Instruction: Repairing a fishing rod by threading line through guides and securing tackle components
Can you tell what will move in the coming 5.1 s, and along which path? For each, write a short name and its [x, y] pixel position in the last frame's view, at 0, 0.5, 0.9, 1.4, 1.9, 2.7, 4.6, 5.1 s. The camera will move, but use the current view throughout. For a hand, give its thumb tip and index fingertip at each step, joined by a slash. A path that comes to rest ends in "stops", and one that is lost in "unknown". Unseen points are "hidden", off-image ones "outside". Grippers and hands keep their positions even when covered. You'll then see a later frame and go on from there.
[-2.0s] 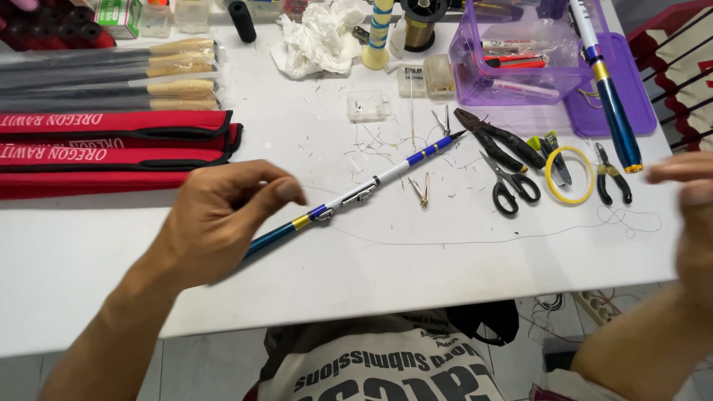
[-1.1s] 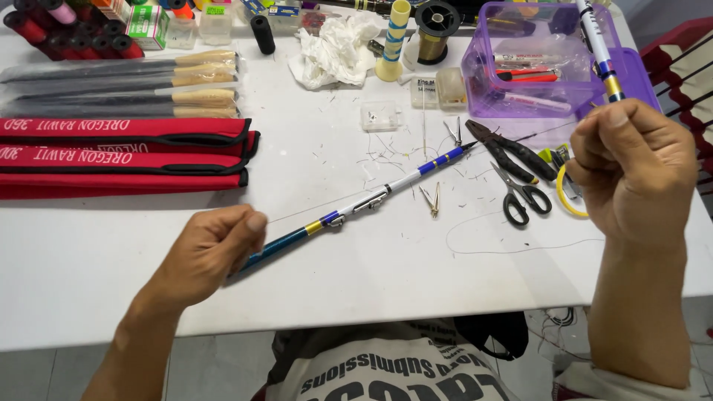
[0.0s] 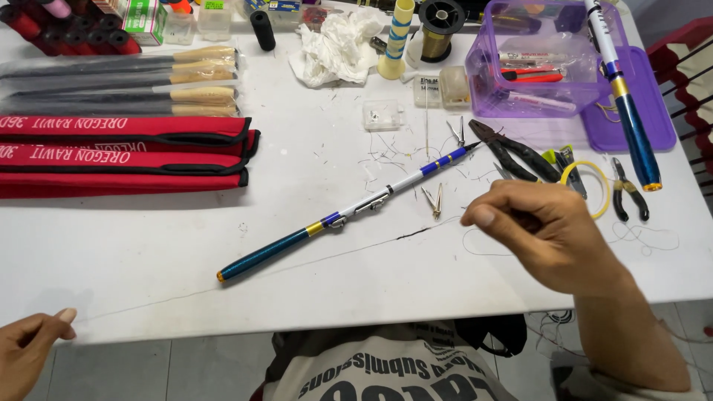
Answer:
thin dark fishing line: [278, 271] [373, 266] [469, 240] [426, 216] [390, 211] [383, 242] [166, 221] [170, 214]
left hand: [69, 311]/[74, 338] [293, 267]/[281, 223] [454, 250]/[464, 251] [259, 246]/[266, 270] [90, 246]/[110, 271] [172, 230]/[174, 259] [97, 211]/[82, 207] [363, 171]/[354, 143]
right hand: [478, 213]/[467, 223] [461, 229]/[454, 238] [484, 226]/[474, 236] [614, 187]/[595, 197] unknown

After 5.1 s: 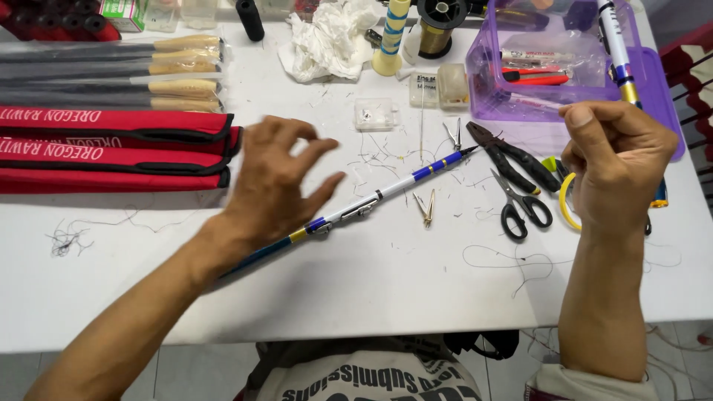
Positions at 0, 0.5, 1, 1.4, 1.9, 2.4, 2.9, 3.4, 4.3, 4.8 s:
blue and white telescopic fishing rod: [348, 209] [314, 222] [332, 216] [336, 211] [343, 197] [307, 278] [324, 269] [330, 278] [330, 292] [340, 290]
thin dark fishing line: [125, 218] [144, 212] [144, 215] [141, 218] [139, 222] [127, 223] [117, 221] [106, 218] [112, 213] [113, 217]
left hand: [342, 176]/[332, 145] [435, 169]/[430, 169] [420, 170]/[425, 175] [424, 162]/[436, 163] [417, 154]/[442, 147] [379, 197]/[376, 186] [364, 208]/[366, 201] [361, 225]/[375, 220] [372, 239]/[380, 218] [386, 242]/[394, 223]
right hand: [575, 106]/[565, 114] [585, 127]/[576, 132] [578, 130]/[564, 136] [601, 126]/[587, 132] [596, 123]/[585, 129] [483, 147]/[481, 152] [419, 164]/[410, 161] [404, 182]/[391, 169] [406, 193]/[393, 187] [425, 178]/[410, 174]

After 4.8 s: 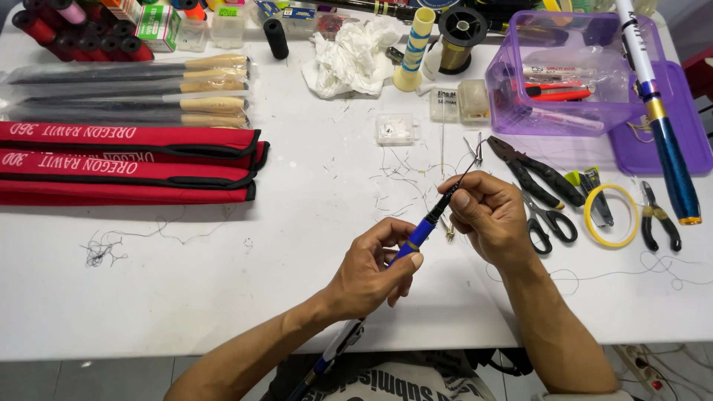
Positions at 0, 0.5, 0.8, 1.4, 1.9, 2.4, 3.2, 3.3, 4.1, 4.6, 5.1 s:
blue and white telescopic fishing rod: [368, 303] [380, 295] stops
left hand: [418, 256]/[425, 238] [431, 206]/[453, 217] [438, 212]/[457, 207] [438, 214]/[450, 192] [438, 214]/[447, 189] stops
right hand: [456, 193]/[440, 189] [467, 184]/[452, 180] [470, 181]/[455, 176] [467, 183]/[449, 179] [461, 192]/[463, 189] [487, 183]/[478, 194] [474, 194]/[468, 203] [480, 185]/[473, 208] [460, 196]/[456, 187] stops

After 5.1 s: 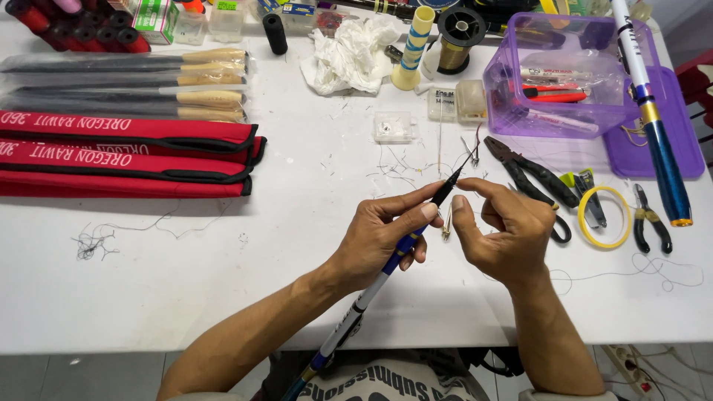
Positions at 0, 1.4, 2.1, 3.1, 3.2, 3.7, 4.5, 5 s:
blue and white telescopic fishing rod: [374, 287] [365, 288] [346, 290] [364, 288] [362, 291] [340, 292] [332, 304] [330, 300]
thin dark fishing line: [153, 225] [151, 226] [141, 224] [144, 225] [145, 224] [142, 225] [137, 228] [141, 224]
left hand: [432, 210]/[441, 184] [426, 213]/[444, 196] [394, 221]/[413, 216] [420, 209]/[438, 213] [418, 209]/[438, 207] [398, 204]/[414, 191] [404, 220]/[416, 205] [397, 218]/[393, 181]
right hand: [460, 196]/[457, 189] [459, 182]/[442, 182] [443, 175]/[427, 175] [447, 181]/[430, 180] [447, 181]/[429, 180] [464, 183]/[456, 137] [427, 194]/[431, 190] [424, 209]/[424, 207]

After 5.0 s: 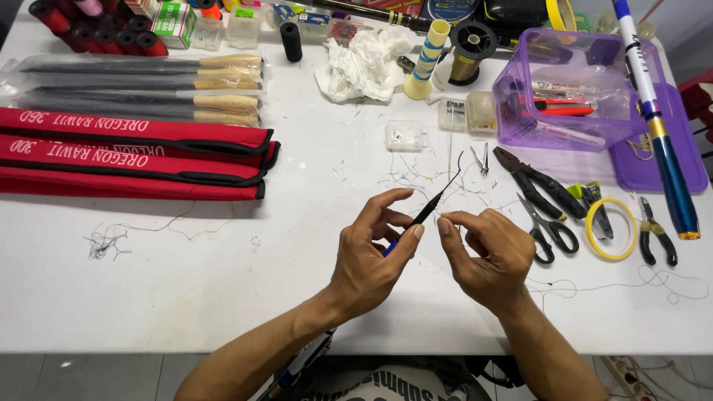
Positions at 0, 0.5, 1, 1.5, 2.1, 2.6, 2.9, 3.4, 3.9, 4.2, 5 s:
blue and white telescopic fishing rod: [348, 306] [348, 306] [347, 305] [353, 302] [357, 306] [369, 310] [373, 308] [369, 312] stops
left hand: [415, 227]/[411, 191] [417, 228]/[422, 198] [413, 223]/[423, 197] [413, 221]/[433, 208] [422, 221]/[442, 213] [425, 207]/[441, 203] [427, 198]/[445, 205] [440, 198]/[446, 209] [429, 203]/[438, 209] stops
right hand: [442, 219]/[442, 217] [442, 221]/[444, 217] [437, 231]/[459, 173] [441, 222]/[432, 196] [438, 219]/[433, 206] [450, 212]/[444, 203] [453, 212]/[447, 201] [454, 210]/[448, 201] [459, 215]/[457, 207] [461, 220]/[459, 207] [462, 220]/[457, 215]

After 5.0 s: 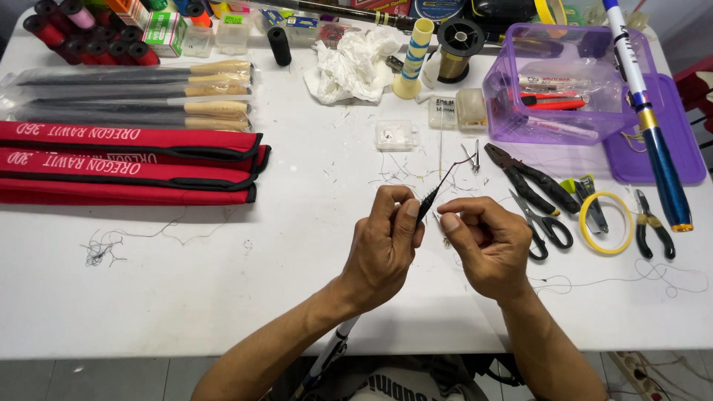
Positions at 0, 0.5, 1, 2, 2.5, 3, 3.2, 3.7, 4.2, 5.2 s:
left hand: [409, 204]/[418, 210] [413, 206]/[421, 213] [414, 209]/[422, 216] [417, 212]/[425, 218] [418, 211]/[427, 219] [421, 210]/[429, 215] [416, 216]/[418, 211] [430, 227]/[439, 210] [415, 222]/[416, 195] [406, 223]/[415, 203]
right hand: [446, 219]/[441, 214] [445, 216]/[439, 216] [442, 220]/[439, 224] [442, 228]/[437, 226] [441, 221]/[439, 222] [443, 219]/[438, 218] [445, 215]/[438, 213] [444, 210]/[439, 208] [458, 215]/[453, 218] [459, 218]/[459, 221]

